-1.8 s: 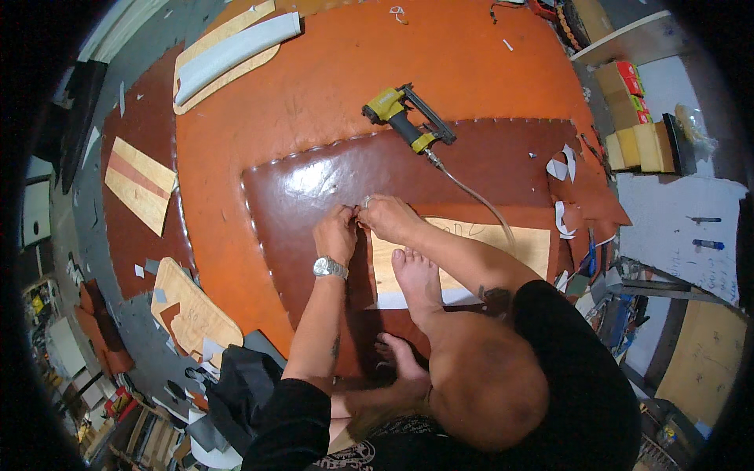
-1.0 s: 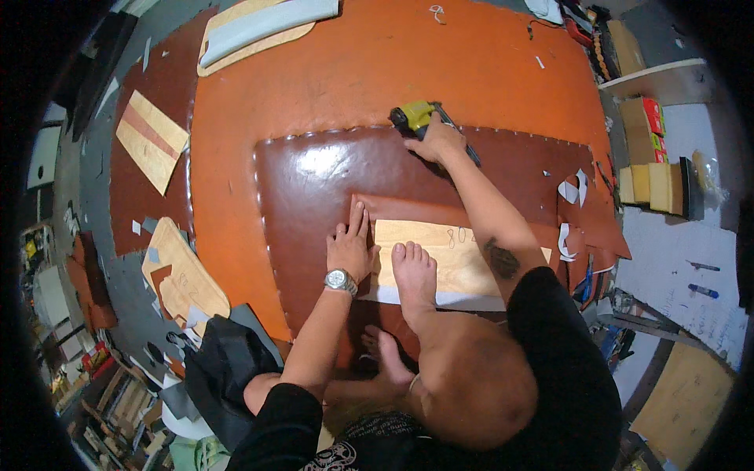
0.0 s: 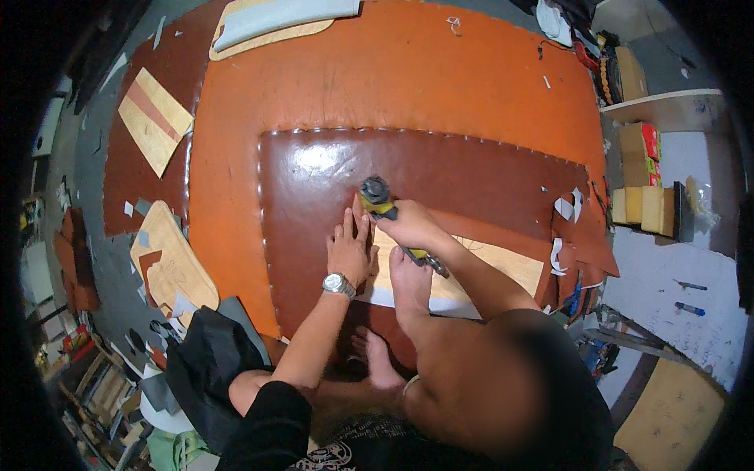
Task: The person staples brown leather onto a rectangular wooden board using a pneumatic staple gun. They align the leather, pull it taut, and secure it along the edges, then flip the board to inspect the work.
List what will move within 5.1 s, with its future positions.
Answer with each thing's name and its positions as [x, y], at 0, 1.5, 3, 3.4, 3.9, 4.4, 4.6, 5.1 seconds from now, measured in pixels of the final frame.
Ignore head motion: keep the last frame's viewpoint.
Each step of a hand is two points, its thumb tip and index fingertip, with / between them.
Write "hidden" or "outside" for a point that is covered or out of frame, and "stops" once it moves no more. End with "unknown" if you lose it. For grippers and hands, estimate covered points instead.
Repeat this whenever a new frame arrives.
yellow pneumatic staple gun: [388, 211] [518, 229] [396, 200] [361, 191] [319, 181] [467, 166] [533, 192] [530, 207]
wooden board covered in brown leather: [450, 264] [385, 245] [383, 239] [375, 240] [376, 242] [376, 238] [382, 239] [397, 243]
left hand: [374, 246]/[361, 215] [388, 195]/[392, 206] [334, 192]/[341, 210] [337, 197]/[338, 215] [334, 211]/[341, 215] [337, 200]/[335, 218] [345, 196]/[338, 196] [404, 208]/[381, 207]
right hand: [375, 218]/[388, 220] [507, 219]/[506, 234] [384, 206]/[398, 210] [350, 204]/[370, 204] [315, 200]/[340, 194] [454, 177]/[470, 167] [523, 207]/[539, 185] [522, 230]/[533, 201]

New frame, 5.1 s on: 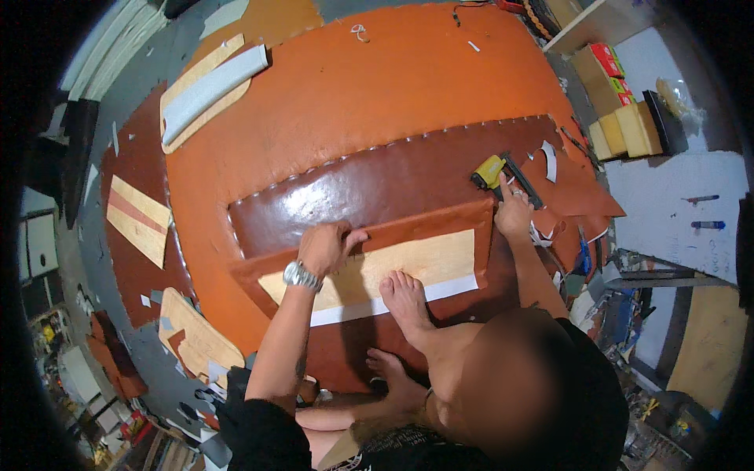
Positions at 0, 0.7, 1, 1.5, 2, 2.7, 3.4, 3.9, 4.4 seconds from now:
yellow pneumatic staple gun: [504, 179] [454, 177] [457, 179] [457, 179] [457, 179] [457, 179] [445, 225] [432, 234] [439, 214]
wooden board covered in brown leather: [371, 266] [258, 190] [324, 277] [342, 283] [347, 286] [346, 293] [339, 296] stops
left hand: [364, 233]/[347, 237] [225, 271]/[231, 259] [332, 332]/[339, 332] [347, 221]/[341, 217] [382, 214]/[378, 207] [406, 233]/[400, 219] [417, 248]/[407, 221] [414, 247]/[407, 226] [307, 275]/[293, 265]
right hand: [504, 206]/[504, 172] [456, 184]/[454, 170] [420, 204]/[420, 196] [407, 218]/[405, 207] [402, 226]/[400, 211] [435, 228]/[434, 216] [435, 226]/[439, 229] [420, 238]/[424, 234] [428, 226]/[432, 224]

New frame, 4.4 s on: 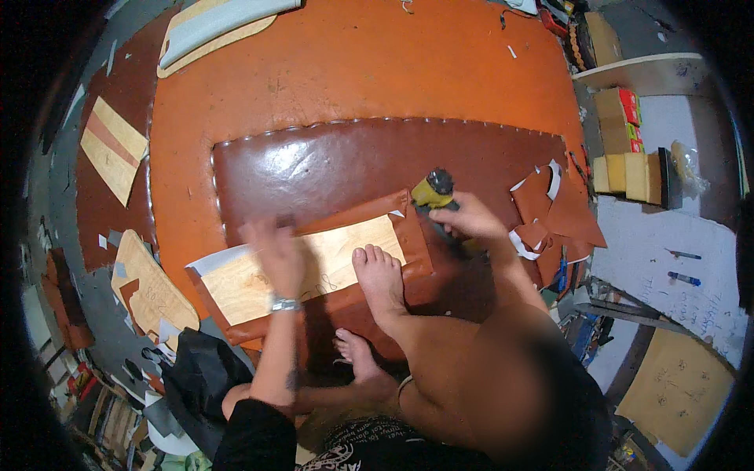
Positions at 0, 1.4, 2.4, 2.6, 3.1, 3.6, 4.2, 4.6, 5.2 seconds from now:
yellow pneumatic staple gun: [441, 203] [382, 111] [382, 111] [382, 111] [382, 111] [382, 111] [379, 108] [394, 172] [373, 205]
wooden board covered in brown leather: [312, 264] [403, 242] [405, 249] [406, 249] [409, 250] [410, 251] [407, 254] [407, 249] [406, 247]
left hand: [286, 237]/[272, 224] [307, 207]/[303, 194] [308, 204]/[312, 200] [306, 204]/[310, 203] [312, 197]/[307, 201] [318, 238]/[320, 196] [338, 245]/[320, 208] [342, 245]/[322, 209] [345, 244]/[326, 208]
right hand: [428, 212]/[430, 210] [361, 167]/[365, 169] [310, 205]/[316, 201] [316, 209]/[318, 208] [321, 214]/[322, 213] [330, 239]/[331, 230] [376, 142]/[378, 98] [401, 185]/[388, 147] [371, 218]/[374, 201]

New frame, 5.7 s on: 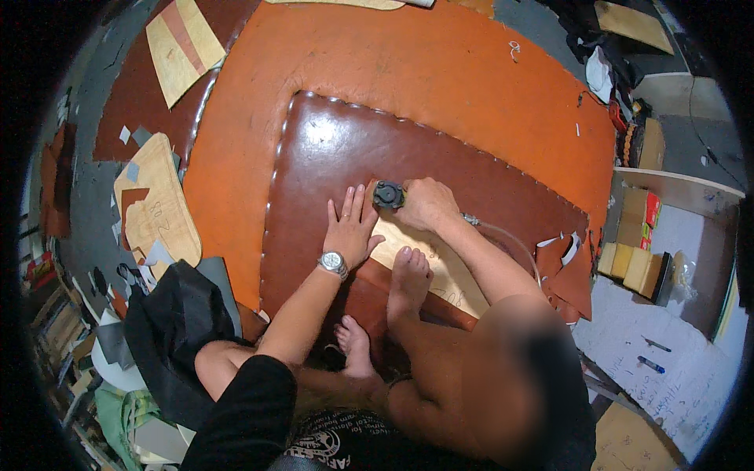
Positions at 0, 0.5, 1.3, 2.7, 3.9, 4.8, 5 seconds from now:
yellow pneumatic staple gun: [397, 198] [505, 156] [505, 156] [505, 156] [461, 226] [529, 264] [518, 261]
wooden board covered in brown leather: [431, 260] [434, 262] [434, 269] [379, 225] stops
left hand: [380, 239]/[374, 202] [379, 238]/[376, 200] [321, 251]/[315, 254] [414, 211]/[419, 206] [412, 241]/[418, 218] [459, 259]/[461, 253] [453, 261]/[458, 251]
right hand: [392, 212]/[405, 199] [502, 212]/[514, 201] [521, 305]/[516, 309] [433, 223]/[433, 224] [462, 236]/[458, 218] [533, 268]/[519, 253] [525, 268]/[510, 253]

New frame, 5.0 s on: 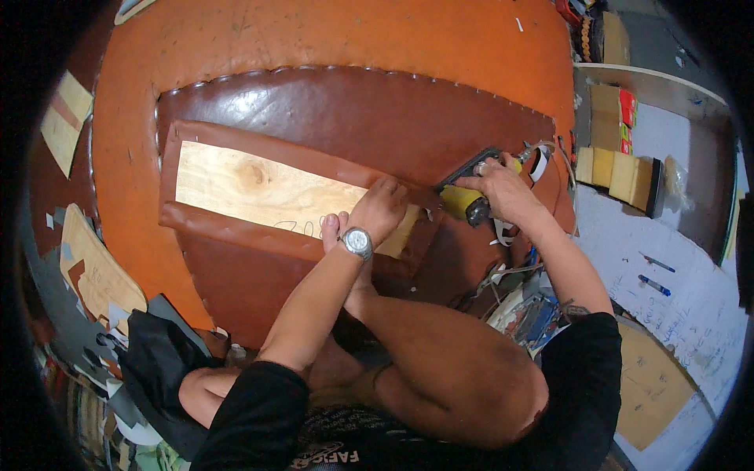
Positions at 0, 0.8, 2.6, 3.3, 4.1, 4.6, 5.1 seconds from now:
yellow pneumatic staple gun: [475, 192] [445, 184] [327, 136] [291, 116] [253, 97] [472, 143] [472, 143]
wooden board covered in brown leather: [295, 197] [287, 194] [282, 196] [276, 189] [279, 189] [295, 188] [292, 215]
left hand: [396, 209]/[399, 195] [376, 227]/[374, 182] [268, 166]/[268, 139] [260, 183]/[246, 143] [258, 182]/[245, 148] [185, 150]/[170, 144] [89, 165]/[130, 150]
right hand: [486, 198]/[463, 183] [458, 190]/[436, 176] [344, 137]/[334, 124] [311, 124]/[304, 110] [277, 108]/[270, 90] [440, 203]/[457, 185] [473, 208]/[445, 205]

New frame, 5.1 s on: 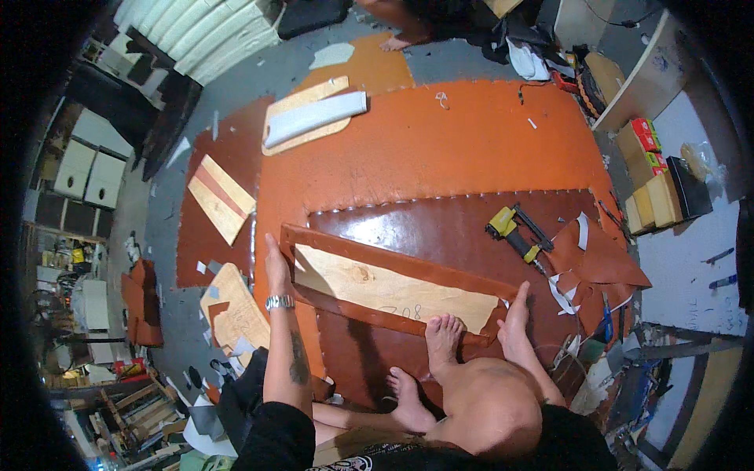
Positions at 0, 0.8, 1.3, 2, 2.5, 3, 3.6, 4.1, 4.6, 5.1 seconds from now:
wooden board covered in brown leather: [394, 291] [426, 271] outside [374, 405] [372, 414] [385, 412] [382, 411] [375, 412] stops
left hand: [266, 236]/[291, 239] [161, 295]/[190, 229] outside/[208, 462] [255, 408]/[258, 404] [334, 414]/[282, 396] [327, 418]/[287, 394] [345, 417]/[301, 396] [355, 430]/[318, 401] [325, 428]/[300, 405] [318, 427]/[292, 404]
right hand: [528, 282]/[516, 291] [586, 295]/[578, 283] [649, 383]/[662, 335] [532, 328]/[560, 299] [447, 356]/[466, 314] [398, 395]/[390, 358] [411, 398]/[409, 364] [409, 413]/[400, 378] [420, 396]/[418, 360] [416, 389]/[413, 361]

